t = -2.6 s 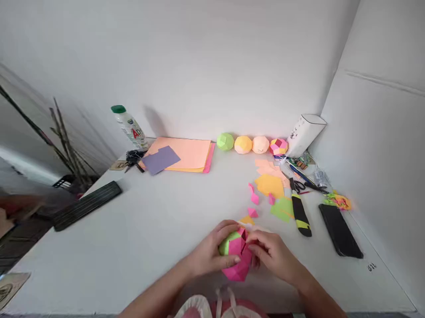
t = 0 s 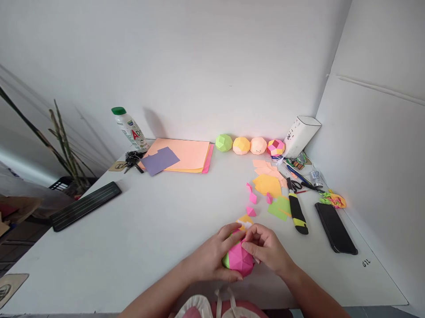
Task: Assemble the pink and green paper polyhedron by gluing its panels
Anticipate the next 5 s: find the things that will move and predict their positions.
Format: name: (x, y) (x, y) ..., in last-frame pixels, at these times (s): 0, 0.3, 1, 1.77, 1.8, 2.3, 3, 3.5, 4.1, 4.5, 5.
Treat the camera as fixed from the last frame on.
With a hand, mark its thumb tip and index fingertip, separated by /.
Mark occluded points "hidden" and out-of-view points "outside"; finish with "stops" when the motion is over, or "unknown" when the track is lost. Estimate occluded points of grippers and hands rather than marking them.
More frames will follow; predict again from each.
pink and green paper polyhedron: (238, 254) (239, 254) (239, 251) (236, 241) (236, 241) (236, 233) (235, 231) (236, 234) (236, 235) (236, 235) (236, 230)
left hand: (242, 287)/(247, 231) (243, 286)/(248, 232) (243, 283)/(246, 229) (241, 266)/(240, 221) (241, 267)/(240, 221) (231, 239)/(228, 210) (234, 239)/(230, 210) (239, 247)/(231, 212) (240, 250)/(233, 214) (241, 248)/(233, 213) (234, 232)/(228, 206)
right hand: (241, 244)/(249, 244) (241, 245)/(247, 245) (245, 234)/(245, 234) (243, 250)/(242, 231) (243, 250)/(243, 231) (242, 244)/(245, 232) (241, 244)/(243, 229) (244, 240)/(244, 235) (241, 241)/(247, 239) (243, 238)/(245, 237) (246, 233)/(246, 234)

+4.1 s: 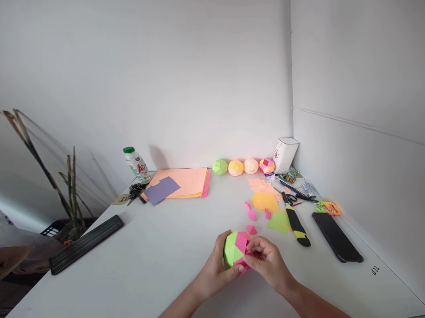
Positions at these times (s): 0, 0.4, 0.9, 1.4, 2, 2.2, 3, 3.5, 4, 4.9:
pink and green paper polyhedron: (238, 251) (238, 251) (237, 246) (236, 247) (231, 243) (229, 240) (236, 248) (237, 251) stops
small glue bottle with yellow label: (250, 240) (250, 240) (250, 240) (250, 240) (250, 240) (259, 246) (259, 236) (251, 244) (250, 246) (249, 250)
left hand: (242, 266)/(233, 232) (243, 264)/(233, 231) (234, 247)/(228, 225) (243, 270)/(232, 228) (236, 256)/(225, 226) (234, 251)/(222, 223) (238, 263)/(233, 230) (238, 266)/(234, 231) stops
right hand: (242, 255)/(249, 254) (244, 252)/(246, 252) (246, 246)/(247, 249) (241, 252)/(240, 256) (273, 219)/(272, 220) (260, 253)/(258, 235) (271, 242)/(267, 227) (265, 259)/(262, 240) (266, 265)/(260, 242) (263, 279)/(257, 247)

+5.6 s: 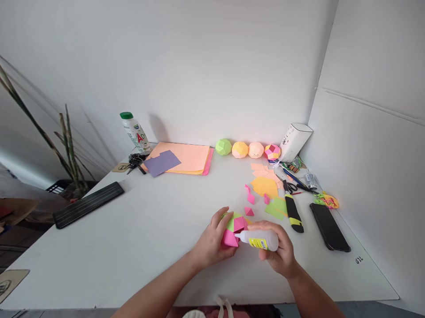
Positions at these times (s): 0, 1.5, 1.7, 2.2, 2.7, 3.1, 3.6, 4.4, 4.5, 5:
small glue bottle with yellow label: (260, 239) (262, 238) (262, 239) (261, 236) (262, 236) (263, 233) (263, 236) (261, 238) (261, 239) (278, 214)
left hand: (233, 244)/(234, 213) (233, 246)/(234, 213) (233, 245)/(234, 213) (233, 245)/(235, 213) (233, 245)/(234, 212) (235, 244)/(233, 212) (234, 244)/(233, 212) (232, 245)/(234, 213) (231, 245)/(234, 213) (234, 240)/(225, 208)
right hand: (262, 258)/(260, 228) (265, 254)/(258, 228) (265, 253)/(259, 228) (265, 250)/(258, 226) (267, 245)/(260, 226) (268, 243)/(265, 222) (265, 251)/(262, 226) (264, 255)/(260, 228) (263, 254)/(259, 229) (284, 216)/(287, 214)

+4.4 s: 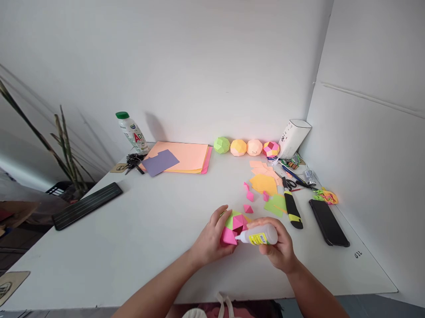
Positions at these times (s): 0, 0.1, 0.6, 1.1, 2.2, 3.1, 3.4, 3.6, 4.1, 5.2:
pink and green paper polyhedron: (234, 228) (234, 228) (229, 222) (218, 214) (235, 250) (238, 255) (237, 256) (236, 256) (237, 263) (240, 275)
small glue bottle with yellow label: (260, 235) (260, 236) (277, 211) (247, 226) (253, 225) (253, 225) (253, 225) (253, 225) (255, 214) (272, 218)
folded pink paper panel: (248, 208) (248, 208) (248, 208) (248, 208) (253, 204) (242, 221) (240, 221) (240, 220) (243, 229) (250, 241)
left hand: (231, 242)/(233, 211) (231, 243)/(233, 210) (233, 237)/(224, 206) (221, 219)/(208, 197) (232, 263)/(238, 218) (234, 280)/(241, 224) (232, 282)/(240, 226) (232, 275)/(241, 223) (230, 287)/(244, 233) outside/(252, 249)
right hand: (262, 251)/(258, 225) (262, 250)/(258, 226) (283, 212)/(285, 210) (250, 235)/(251, 237) (258, 206)/(255, 213) (246, 222)/(247, 228) (244, 224)/(246, 229) (252, 217)/(251, 216) (253, 220)/(252, 211) (276, 219)/(267, 210)

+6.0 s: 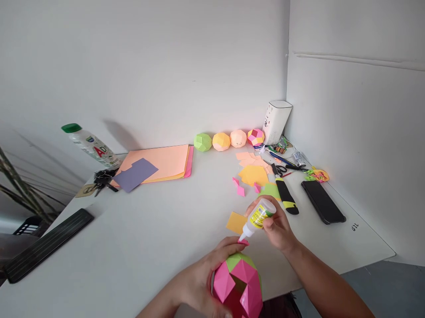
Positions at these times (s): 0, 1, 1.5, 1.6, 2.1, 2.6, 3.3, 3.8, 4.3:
pink and green paper polyhedron: (237, 286) (231, 275) (213, 229) (213, 227) (234, 257) (237, 262) (237, 259) (217, 226) (216, 222)
small glue bottle with yellow label: (258, 216) (269, 209) (240, 224) stops
folded pink paper panel: (243, 242) (232, 227) (197, 203) (195, 202) (225, 217) (231, 221) (231, 221) (246, 212) (240, 228)
left hand: outside/(246, 248) outside/(235, 234) (219, 237)/(204, 201) (219, 235)/(202, 201) (234, 283)/(230, 220) (236, 290)/(236, 225) (237, 289)/(236, 224) (222, 237)/(206, 206) (201, 218)/(209, 203)
right hand: (268, 220)/(255, 207) (274, 193)/(262, 197) (242, 222)/(247, 224) (242, 222)/(245, 227) (237, 217)/(234, 211) (235, 222)/(236, 221) (234, 220)/(237, 224) (250, 209)/(247, 214) (245, 221)/(243, 227)

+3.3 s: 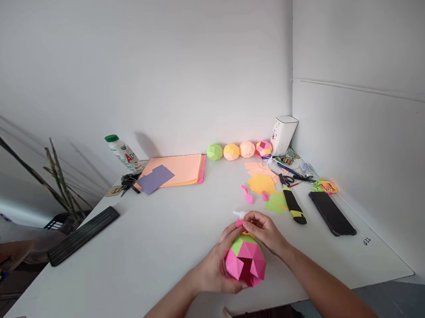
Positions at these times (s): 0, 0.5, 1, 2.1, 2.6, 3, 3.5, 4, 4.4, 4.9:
pink and green paper polyhedron: (245, 261) (227, 228) (227, 223) (228, 231) (228, 233) (231, 233) stops
folded pink paper panel: (240, 223) (254, 216) (248, 229) (246, 230) (246, 234) (244, 239) stops
left hand: (244, 290)/(244, 227) (232, 238)/(218, 209) (214, 219)/(220, 207) (225, 224)/(221, 211) (226, 224)/(222, 212) stops
right hand: (243, 222)/(246, 227) (258, 213)/(255, 218) (253, 223)/(251, 229) (247, 225)/(248, 229) (244, 228)/(246, 233) (243, 234)/(247, 238) stops

